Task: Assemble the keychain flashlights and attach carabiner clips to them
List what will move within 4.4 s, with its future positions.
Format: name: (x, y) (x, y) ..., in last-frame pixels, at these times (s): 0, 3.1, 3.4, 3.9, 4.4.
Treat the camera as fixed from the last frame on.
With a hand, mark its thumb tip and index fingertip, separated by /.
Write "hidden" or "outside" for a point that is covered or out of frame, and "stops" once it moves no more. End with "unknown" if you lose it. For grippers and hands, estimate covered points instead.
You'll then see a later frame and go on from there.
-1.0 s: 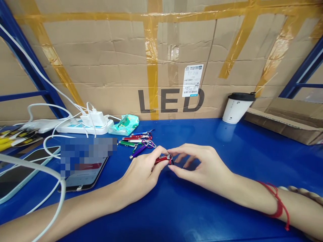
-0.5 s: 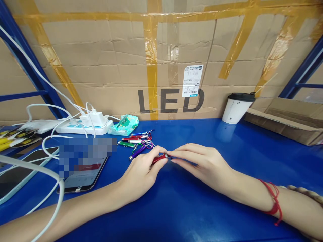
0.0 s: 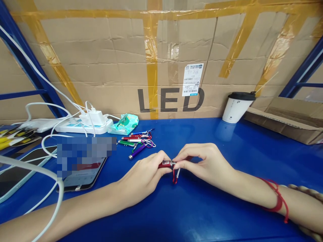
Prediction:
right hand: (175, 163)/(174, 164) (179, 152)/(168, 145) (179, 152)/(168, 145) (179, 155)/(168, 146) (168, 169)/(161, 158)

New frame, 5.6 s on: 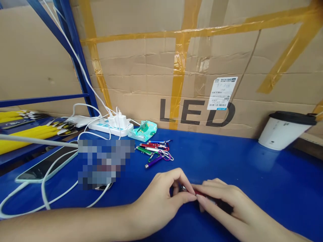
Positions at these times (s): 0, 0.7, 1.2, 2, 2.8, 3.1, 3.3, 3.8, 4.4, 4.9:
red keychain flashlight: (198, 193) (198, 188) (197, 182) (201, 186) (204, 194) (204, 193) (203, 191) (207, 188) (210, 190) (207, 186)
left hand: (194, 193)/(190, 196) (179, 168)/(183, 170) (179, 165)/(189, 168) (176, 164)/(188, 170) (176, 164)/(188, 170) (178, 164)/(189, 170) (179, 165)/(189, 170) stops
right hand: (198, 195)/(186, 194) (198, 196)/(185, 182) (201, 186)/(186, 178) (200, 187)/(186, 179) (198, 194)/(189, 194) (198, 192)/(189, 193) (198, 189)/(189, 190) (200, 185)/(192, 192) (198, 194)/(195, 193) (199, 187)/(191, 187)

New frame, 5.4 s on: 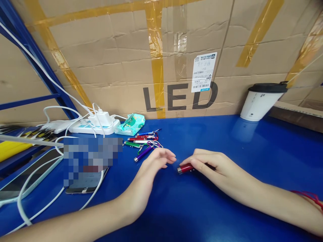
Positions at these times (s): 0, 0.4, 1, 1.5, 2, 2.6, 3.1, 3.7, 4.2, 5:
red keychain flashlight: (187, 168) (198, 141) (205, 137) stops
purple keychain flashlight: (143, 154) (159, 159) (185, 167) (185, 178) (183, 177) (188, 176) (191, 170) (192, 170) (191, 167) (192, 170)
left hand: (167, 157)/(175, 158) (159, 165)/(160, 150) (168, 173)/(175, 172) (186, 188)/(181, 180) (180, 178)/(175, 181) (179, 168)/(174, 182) (166, 150)/(174, 157) (163, 147)/(171, 157) stops
right hand: (189, 159)/(179, 166) (200, 140)/(192, 140) (188, 170)/(175, 160) (187, 173)/(182, 176) (189, 174)/(178, 175) (187, 180)/(180, 178) (186, 174)/(187, 176) (185, 174)/(188, 176) (185, 170)/(192, 175) (185, 175)/(191, 178)

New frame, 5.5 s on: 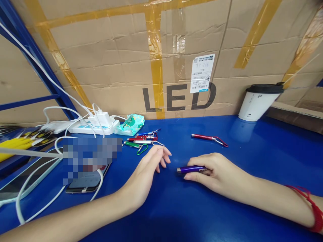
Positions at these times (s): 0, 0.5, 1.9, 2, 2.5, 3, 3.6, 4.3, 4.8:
purple keychain flashlight: (191, 169) (191, 170) (190, 139) (191, 139) (191, 139) (194, 140) (198, 140) stops
green keychain flashlight: (132, 145) (132, 145) (135, 145) (140, 145) (165, 147) (177, 158) (187, 173) (187, 172) (188, 166)
left hand: (162, 148)/(170, 158) (165, 151)/(170, 159) (169, 169)/(155, 147) (173, 174)/(161, 150) (174, 172)/(167, 151) (174, 174)/(183, 165) (177, 177)/(182, 179) (174, 176)/(180, 186) (180, 175)/(176, 168)
right hand: (184, 175)/(187, 175) (184, 175)/(192, 177) (195, 149)/(189, 146) (195, 149)/(189, 147) (195, 149)/(189, 149) (190, 159)/(178, 149) (188, 174)/(181, 173) (188, 177)/(176, 172) (189, 169)/(177, 161)

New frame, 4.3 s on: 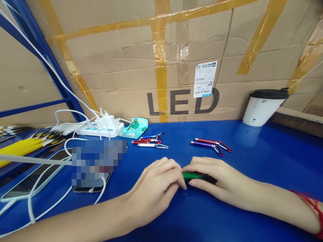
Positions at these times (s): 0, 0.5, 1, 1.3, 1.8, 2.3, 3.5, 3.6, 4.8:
green keychain flashlight: (191, 175) (191, 169) (187, 175) (182, 172) (189, 175) (189, 180) (193, 174) (193, 173) (191, 176)
left hand: (178, 179)/(184, 189) (184, 178)/(180, 172) (183, 173)/(180, 183) (177, 164)/(174, 181) (182, 170)/(179, 185) (187, 178)/(187, 183) (170, 155)/(174, 162) (171, 156)/(175, 164) (179, 161)/(178, 170)
right hand: (192, 180)/(179, 176) (192, 172)/(181, 164) (193, 179)/(179, 169) (193, 175)/(178, 167) (190, 178)/(176, 167) (188, 184)/(178, 179) (187, 179)/(193, 184) (187, 179)/(191, 184) (189, 182)/(181, 177)

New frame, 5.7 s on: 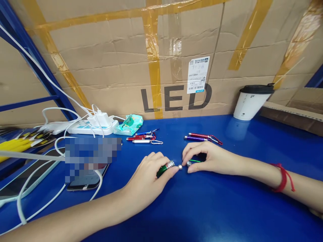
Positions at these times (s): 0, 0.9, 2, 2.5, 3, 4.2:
green keychain flashlight: (165, 168) (165, 160) (162, 159) (162, 159) (162, 159) (166, 163)
flashlight end cap with green carabiner: (193, 162) hidden hidden hidden (204, 164) (204, 164)
small silver button battery: (180, 167) (180, 167) (181, 172) (182, 171) (184, 172) hidden
left hand: (177, 167)/(169, 178) (175, 158)/(175, 166) (171, 157)/(174, 166) (171, 155)/(173, 166) (171, 156)/(173, 166) (178, 162)/(179, 174)
right hand: (189, 171)/(182, 166) (182, 172)/(171, 166) (180, 173)/(181, 171) (181, 172)/(181, 168) (183, 174)/(183, 173) (189, 152)/(183, 150)

